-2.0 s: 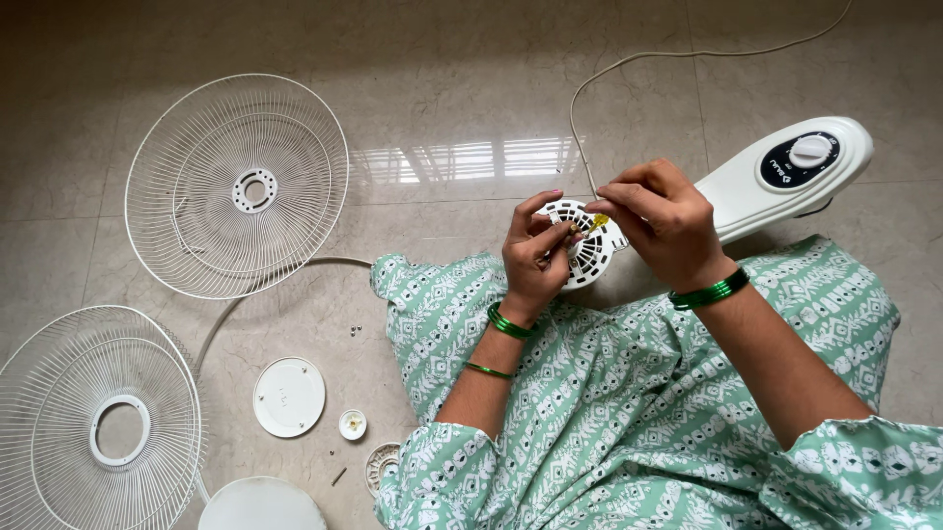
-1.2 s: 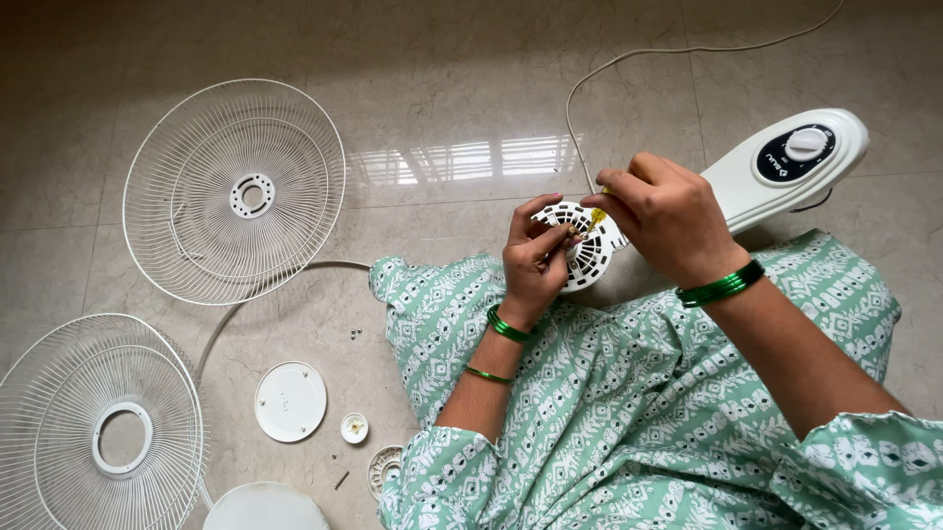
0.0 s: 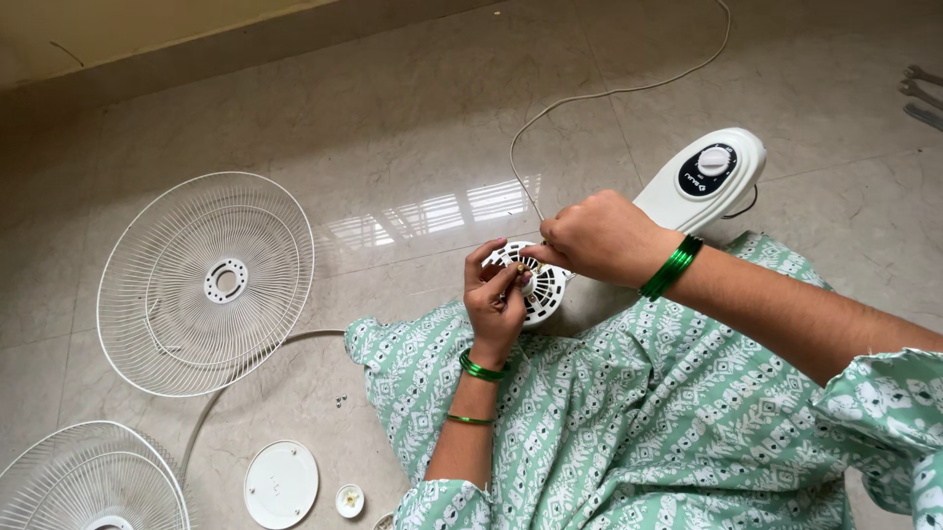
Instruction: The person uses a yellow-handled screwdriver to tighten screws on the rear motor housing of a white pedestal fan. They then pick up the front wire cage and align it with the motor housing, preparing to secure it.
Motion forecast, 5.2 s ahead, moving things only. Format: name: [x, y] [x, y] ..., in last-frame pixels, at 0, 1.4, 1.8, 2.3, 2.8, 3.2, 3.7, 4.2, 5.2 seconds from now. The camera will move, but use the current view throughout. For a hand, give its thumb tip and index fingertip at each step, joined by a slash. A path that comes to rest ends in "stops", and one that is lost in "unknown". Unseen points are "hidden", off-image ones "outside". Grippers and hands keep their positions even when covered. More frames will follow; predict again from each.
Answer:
yellow-handled screwdriver: [530, 264] [562, 260] [564, 263] [556, 260] [562, 266] [563, 265] [562, 263] [535, 262] [542, 264]
white fan body with motor housing: [660, 209] [637, 210] [631, 218] [631, 211] [630, 217] [631, 217] [631, 213] [640, 217] [645, 205]
right hand: [531, 254]/[571, 244] [596, 260]/[588, 239] [597, 264]/[586, 245] [581, 266]/[573, 242] [584, 274]/[587, 255] [581, 268]/[589, 248] [576, 260]/[591, 245] [522, 256]/[557, 253] [534, 256]/[557, 239]

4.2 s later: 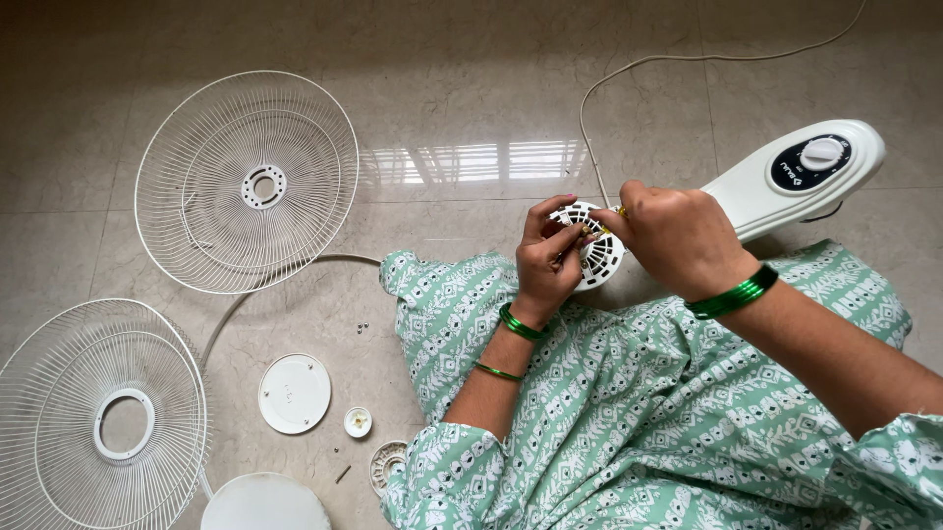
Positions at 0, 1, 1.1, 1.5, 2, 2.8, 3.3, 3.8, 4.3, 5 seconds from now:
yellow-handled screwdriver: [607, 225] [611, 229] [614, 227] [605, 226] [609, 225] [611, 220] [603, 230] [654, 239] [625, 255] [602, 260]
white fan body with motor housing: [735, 199] [745, 186] [745, 187] [740, 190] [737, 189] [735, 186] [732, 187] [702, 204] stops
right hand: [595, 217]/[634, 221] [606, 220]/[635, 206] [608, 217]/[646, 210] [618, 228]/[621, 213] [623, 226]/[619, 210] [616, 236]/[623, 204] [605, 224]/[633, 214] [683, 249]/[680, 223] [654, 268]/[645, 242] [620, 262]/[657, 256]

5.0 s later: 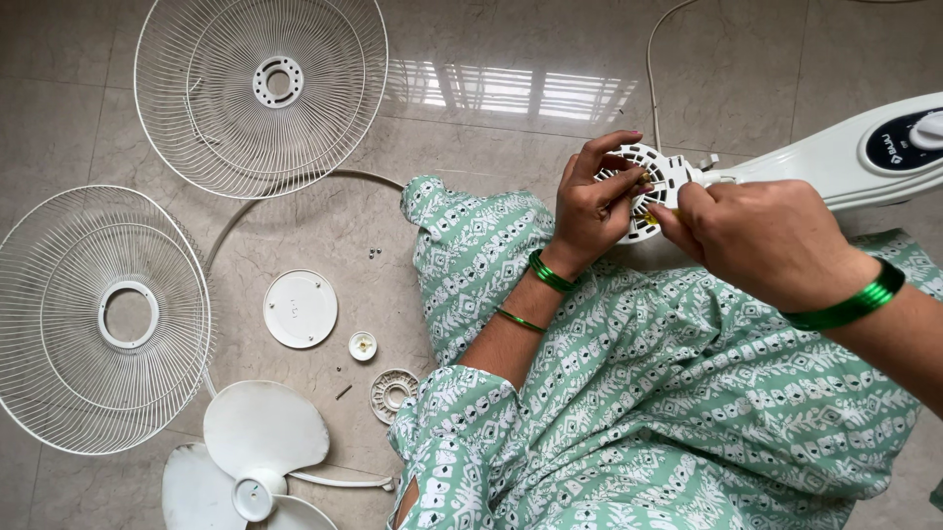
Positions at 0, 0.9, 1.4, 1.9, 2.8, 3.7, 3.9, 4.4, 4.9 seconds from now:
yellow-handled screwdriver: [653, 219] [660, 208] [685, 211] [740, 150] [681, 205] [672, 252] [677, 253] [670, 251] [657, 253]
white fan body with motor housing: [781, 168] [789, 162] [791, 153] [771, 146] [763, 158] [758, 166] [760, 166] [751, 171] [751, 174]
left hand: [644, 188]/[647, 177] [641, 187]/[647, 175] [645, 188]/[645, 172] [629, 218]/[644, 193] [634, 249]/[658, 220] [650, 279]/[664, 262] [647, 281]/[665, 260] [640, 283]/[660, 264] [642, 286]/[658, 266]
right hand: [673, 224]/[717, 222] [673, 227]/[675, 188] [693, 199]/[725, 195] [779, 175]/[775, 157] [720, 236]/[707, 195] [710, 302]/[694, 251] [691, 284]/[715, 277] [685, 271]/[718, 276] [693, 278]/[698, 276]

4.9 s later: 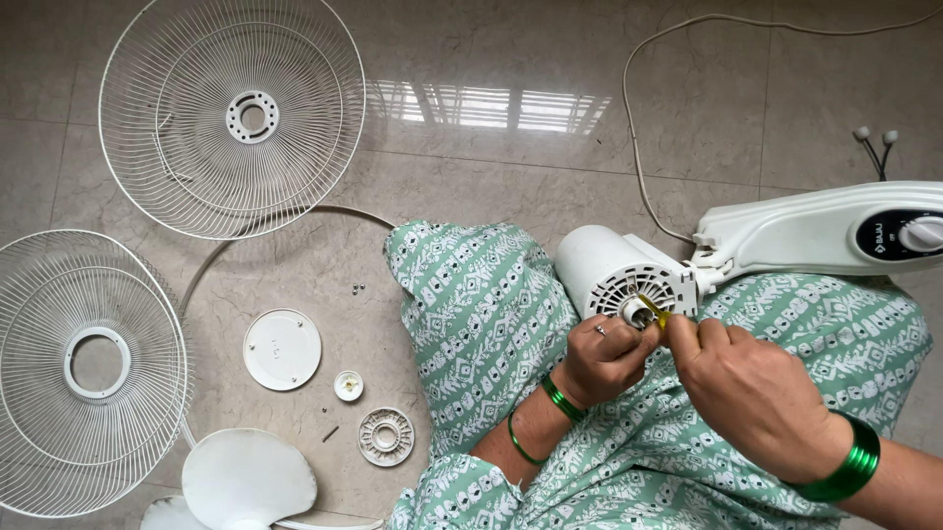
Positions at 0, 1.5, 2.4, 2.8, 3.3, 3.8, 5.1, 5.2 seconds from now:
yellow-handled screwdriver: [660, 315] [668, 313] [668, 320] [659, 314] [717, 304] [699, 347] stops
white fan body with motor housing: [751, 240] [747, 240] [752, 240] [753, 239] [757, 244] [769, 240] stops
right hand: [696, 344]/[701, 341] [660, 335]/[674, 285] [663, 340]/[680, 310] [679, 352]/[671, 326] [727, 309]/[728, 295] [706, 373]/[706, 343] [714, 377]/[697, 348] [714, 377]/[695, 346]

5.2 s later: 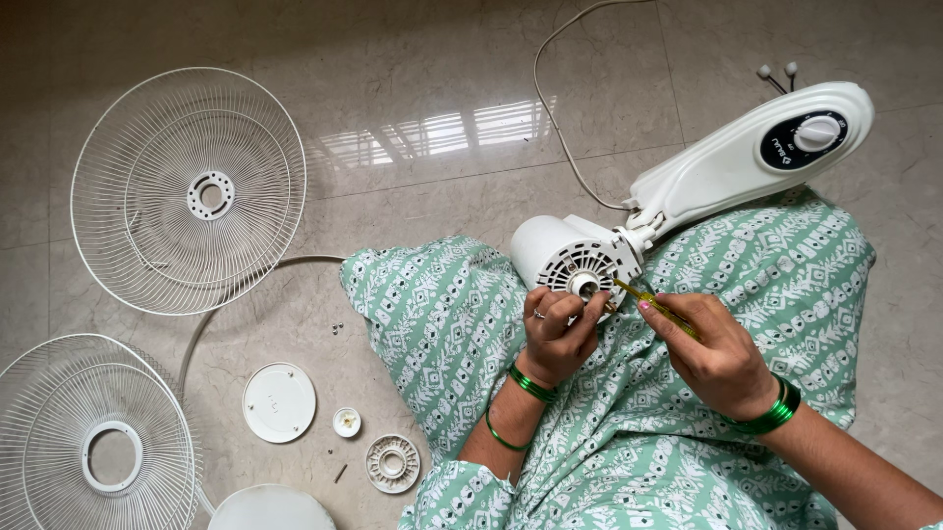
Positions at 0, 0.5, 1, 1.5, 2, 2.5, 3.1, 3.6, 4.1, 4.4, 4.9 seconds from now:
yellow-handled screwdriver: [653, 302] [640, 298] [635, 294] [646, 301] [640, 283] [628, 285] [631, 285] [620, 284] [631, 277] [679, 219] [648, 258]
left hand: [589, 314]/[605, 295] [590, 313]/[605, 293] [594, 312]/[609, 294] [594, 312]/[609, 295] [598, 311]/[611, 297] [593, 313]/[607, 299] [594, 311]/[608, 299] [598, 312]/[607, 300] [593, 306]/[607, 293] [572, 255]/[571, 245] [563, 221]/[566, 213]
right hand: [672, 326]/[643, 302] [662, 322]/[632, 295] [641, 314]/[660, 310] [639, 323]/[661, 296] [652, 293]/[671, 300] [635, 298]/[647, 282] [637, 303]/[658, 300] [649, 305]/[652, 302] [629, 281]/[650, 286] [683, 238]/[680, 206] [650, 267]/[645, 243]

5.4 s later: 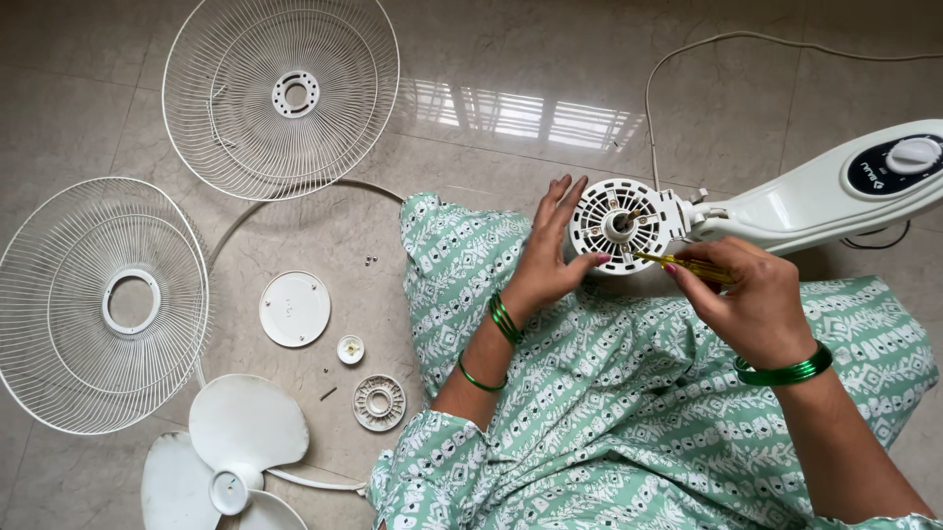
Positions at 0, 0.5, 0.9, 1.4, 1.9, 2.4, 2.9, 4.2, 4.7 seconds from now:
yellow-handled screwdriver: [682, 264] [667, 259] [659, 255] [641, 241] [638, 242] [646, 218] hidden [676, 205] [665, 210]
white fan body with motor housing: [759, 213] [754, 212] [749, 210] [766, 196] [773, 190] [762, 193] [760, 195] [798, 177] [790, 179]
left hand: [606, 258]/[583, 180] [614, 275]/[581, 183] [612, 280]/[580, 182] [618, 277]/[576, 178] [618, 274]/[577, 178] [618, 271]/[575, 177] [615, 268]/[577, 176] [625, 271]/[578, 175] [627, 272]/[578, 176]
right hand: [675, 269]/[681, 248] [677, 271]/[670, 249] [673, 266]/[656, 248] [659, 248]/[629, 231] [652, 249]/[667, 240] [653, 245]/[655, 232] [637, 245]/[643, 237] [695, 227]/[662, 204] [686, 228]/[665, 210]

